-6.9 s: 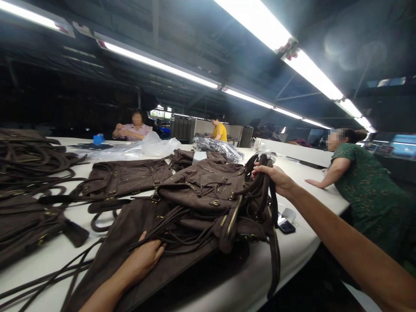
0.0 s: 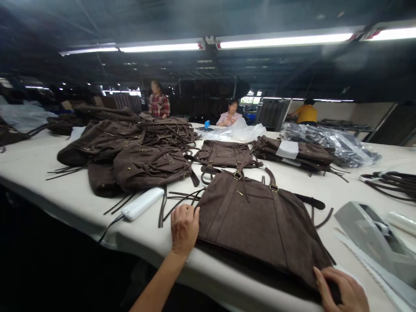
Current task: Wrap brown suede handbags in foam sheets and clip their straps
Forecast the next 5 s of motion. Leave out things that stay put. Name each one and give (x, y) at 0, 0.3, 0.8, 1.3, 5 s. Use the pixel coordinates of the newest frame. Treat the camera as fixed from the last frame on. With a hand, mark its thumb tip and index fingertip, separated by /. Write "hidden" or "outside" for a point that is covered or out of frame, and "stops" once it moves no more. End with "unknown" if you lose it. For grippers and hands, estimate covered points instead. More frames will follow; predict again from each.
flat brown suede handbag: (257, 225) (241, 218) (232, 217) stops
left hand: (198, 209)/(196, 214) (190, 209)/(188, 219) (206, 213)/(217, 206) (260, 208)/(262, 201) (278, 233)/(281, 219)
right hand: (319, 277)/(320, 267) (321, 273)/(320, 256) (328, 272)/(322, 259) (330, 282)/(338, 270) unknown

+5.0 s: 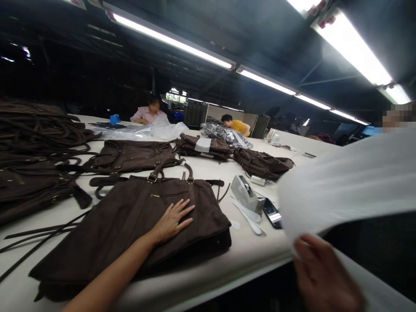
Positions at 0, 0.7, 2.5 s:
flat brown suede handbag: (143, 230) (143, 230) (151, 163)
white foam strip: (338, 195) (201, 225) hidden
left hand: (191, 220)/(194, 207) (166, 278)/(181, 236) (135, 151)/(136, 149)
right hand: (295, 262)/(292, 246) (196, 233)/(195, 234) unknown

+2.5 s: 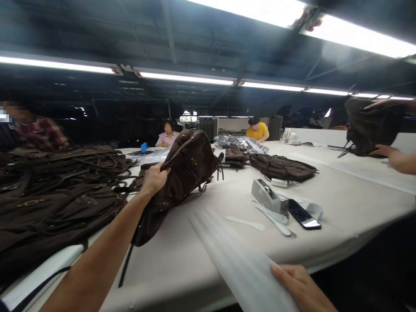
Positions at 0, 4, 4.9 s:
flat brown suede handbag: (179, 178) (196, 229) (193, 230)
white foam strip: hidden (209, 294) (212, 311)
left hand: (169, 169)/(169, 167) (202, 255)/(213, 243) (201, 258)/(210, 246)

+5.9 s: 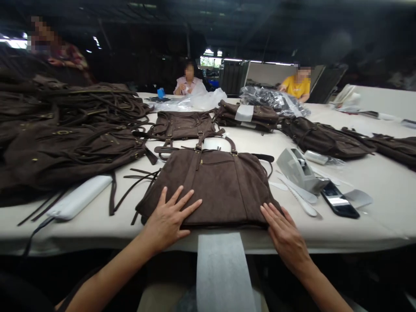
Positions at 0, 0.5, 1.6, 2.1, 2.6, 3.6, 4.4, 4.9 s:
white foam strip: (222, 269) (222, 269) (222, 269) (222, 269) (216, 189) (217, 178) (217, 174) (214, 173)
left hand: (187, 226)/(203, 203) (171, 212)/(179, 201) (219, 198)/(223, 183) (220, 222)/(232, 206) (213, 197)/(214, 197) (218, 167)/(217, 168) (217, 160)/(218, 166) (209, 162)/(209, 164)
right hand: (271, 223)/(261, 207) (275, 234)/(269, 220) (260, 211)/(256, 194) (238, 271)/(228, 269) (222, 174)/(227, 179) (218, 146)/(223, 143) (218, 136)/(218, 138) (215, 122)/(215, 125)

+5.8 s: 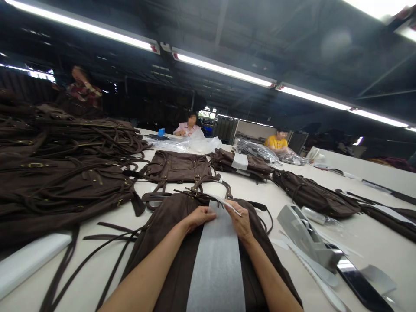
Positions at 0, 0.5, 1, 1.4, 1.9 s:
white foam strip: (218, 256) (219, 244) (218, 242) (218, 253) (216, 257)
right hand: (226, 205)/(222, 202) (220, 166)/(221, 170) (216, 157)/(216, 160) (224, 200)/(222, 204) (221, 245)/(212, 236)

